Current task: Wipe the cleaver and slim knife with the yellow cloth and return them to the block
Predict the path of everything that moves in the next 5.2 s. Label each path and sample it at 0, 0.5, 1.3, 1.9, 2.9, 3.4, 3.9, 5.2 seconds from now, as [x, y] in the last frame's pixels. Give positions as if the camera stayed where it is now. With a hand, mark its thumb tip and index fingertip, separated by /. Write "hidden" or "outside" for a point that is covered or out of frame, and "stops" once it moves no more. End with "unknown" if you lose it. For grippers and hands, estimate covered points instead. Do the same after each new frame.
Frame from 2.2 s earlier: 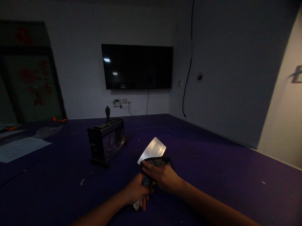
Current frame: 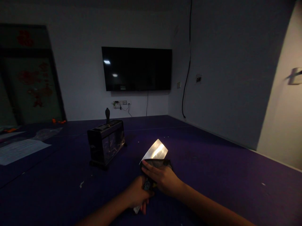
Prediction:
steel cleaver: [151, 161] [150, 166] [153, 163] [152, 167] [151, 168] [153, 167] [151, 167] [153, 168]
yellow and grey cloth: [160, 167] [160, 172] [158, 169] [166, 172] [159, 172] [166, 172] [163, 172] [167, 173]
left hand: [155, 195]/[152, 185] [151, 195]/[152, 186] [152, 196]/[154, 186] [150, 198]/[153, 191] [150, 199]/[154, 190] [150, 198]/[152, 191] stops
right hand: [157, 180]/[142, 170] [164, 171]/[149, 157] [160, 177]/[143, 166] [170, 159]/[160, 145] [163, 172]/[147, 161] [171, 158]/[162, 143] [167, 166]/[154, 152] [171, 158]/[162, 143]

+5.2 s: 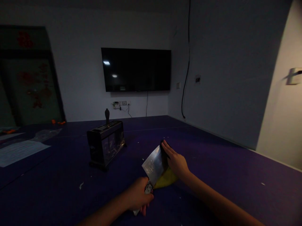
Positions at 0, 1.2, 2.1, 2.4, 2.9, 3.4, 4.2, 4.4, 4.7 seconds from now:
steel cleaver: [153, 168] [149, 168] [148, 163] [149, 162] [149, 167] stops
yellow and grey cloth: [167, 173] [160, 173] [160, 168] [160, 168] [164, 173] [164, 173] [158, 174] [163, 173] [164, 173]
left hand: [150, 199]/[153, 193] [151, 197]/[152, 190] stops
right hand: [171, 158]/[161, 143] [165, 170]/[149, 157] [159, 180]/[141, 170] [158, 183]/[140, 173] [169, 164]/[155, 151] [169, 165]/[156, 151] [161, 177]/[145, 165] [167, 167]/[153, 154] [171, 164]/[159, 149]

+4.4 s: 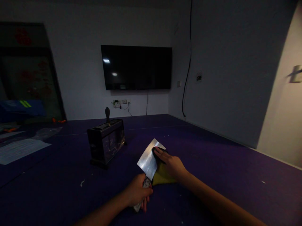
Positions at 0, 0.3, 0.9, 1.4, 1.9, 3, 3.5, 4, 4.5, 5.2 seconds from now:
right hand: [168, 165]/[153, 152] [172, 162]/[160, 147] [160, 178]/[144, 167] [163, 173]/[147, 162] [172, 161]/[160, 146] [169, 164]/[154, 151] [168, 166]/[155, 152] [158, 180]/[141, 171] [170, 159]/[160, 145] [169, 165]/[154, 151]

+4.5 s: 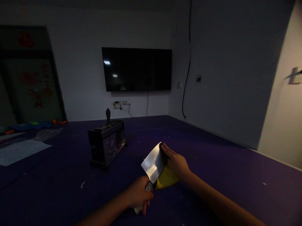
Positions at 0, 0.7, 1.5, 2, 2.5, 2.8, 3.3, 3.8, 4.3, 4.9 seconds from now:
steel cleaver: [152, 168] [150, 167] [143, 153] [150, 159] [150, 161] [148, 161] [147, 160] [145, 160] [143, 159] [148, 162]
yellow and grey cloth: [167, 174] [164, 174] [163, 174] [162, 182] [164, 185] [166, 179] [170, 171] [169, 166] [167, 167] [170, 169]
left hand: [151, 199]/[153, 192] [154, 195]/[152, 189] [141, 170]/[136, 166] [146, 175]/[139, 169] [148, 173]/[151, 182] [147, 174]/[146, 185] [147, 177]/[145, 179] [145, 179]/[144, 177] [144, 176]/[141, 176] [147, 180]/[145, 178]
right hand: [171, 161]/[160, 146] [169, 166]/[154, 152] [165, 157]/[161, 153] [159, 159]/[159, 163] [161, 158]/[159, 160] [165, 154]/[163, 150] [168, 162]/[158, 152] [166, 173]/[151, 163] [164, 178]/[149, 171] [167, 163]/[155, 153]

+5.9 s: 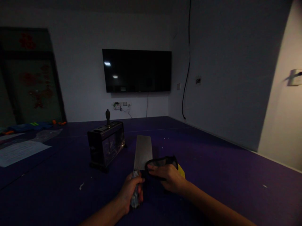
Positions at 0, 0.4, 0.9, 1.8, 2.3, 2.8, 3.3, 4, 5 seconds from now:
steel cleaver: [143, 161] [144, 162] [149, 165] [149, 165] [146, 162] [148, 165] [153, 168] [148, 163] [154, 169]
yellow and grey cloth: [166, 168] [166, 168] [168, 172] [168, 172] [164, 170] [166, 173] [171, 171] [164, 170] [171, 173]
left hand: [144, 178]/[141, 177] [145, 180]/[142, 179] [147, 184]/[145, 182] [148, 184]/[146, 182] [145, 182]/[144, 179] [147, 185]/[145, 182] [149, 190]/[147, 186] [148, 183]/[146, 182] [151, 191]/[148, 187]
right hand: [162, 180]/[147, 174] [164, 176]/[149, 169] [167, 166]/[154, 156] [169, 164]/[157, 153] [161, 183]/[146, 177] [165, 173]/[150, 165] [172, 158]/[162, 147] [163, 181]/[146, 172] [171, 159]/[161, 147]

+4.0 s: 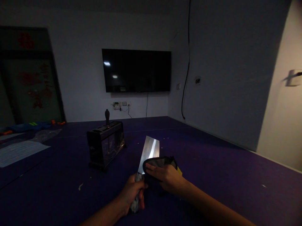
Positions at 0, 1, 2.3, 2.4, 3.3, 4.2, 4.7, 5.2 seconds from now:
steel cleaver: [147, 163] [154, 169] [149, 164] [149, 164] [152, 166] [154, 169] [153, 168] [154, 170]
yellow and grey cloth: [163, 169] [170, 172] [162, 170] [162, 170] [162, 171] [170, 173] [168, 172] [168, 174]
left hand: [147, 183]/[145, 182] [150, 191]/[148, 187] [146, 186]/[146, 183] [146, 186]/[146, 183] [149, 190]/[150, 184] [152, 191]/[149, 187] [151, 190]/[148, 186] [152, 193]/[149, 188]
right hand: [163, 181]/[145, 172] [171, 159]/[161, 147] [160, 182]/[145, 175] [160, 182]/[145, 174] [160, 177]/[145, 170] [172, 159]/[162, 145] [170, 166]/[155, 153] [167, 166]/[153, 155]

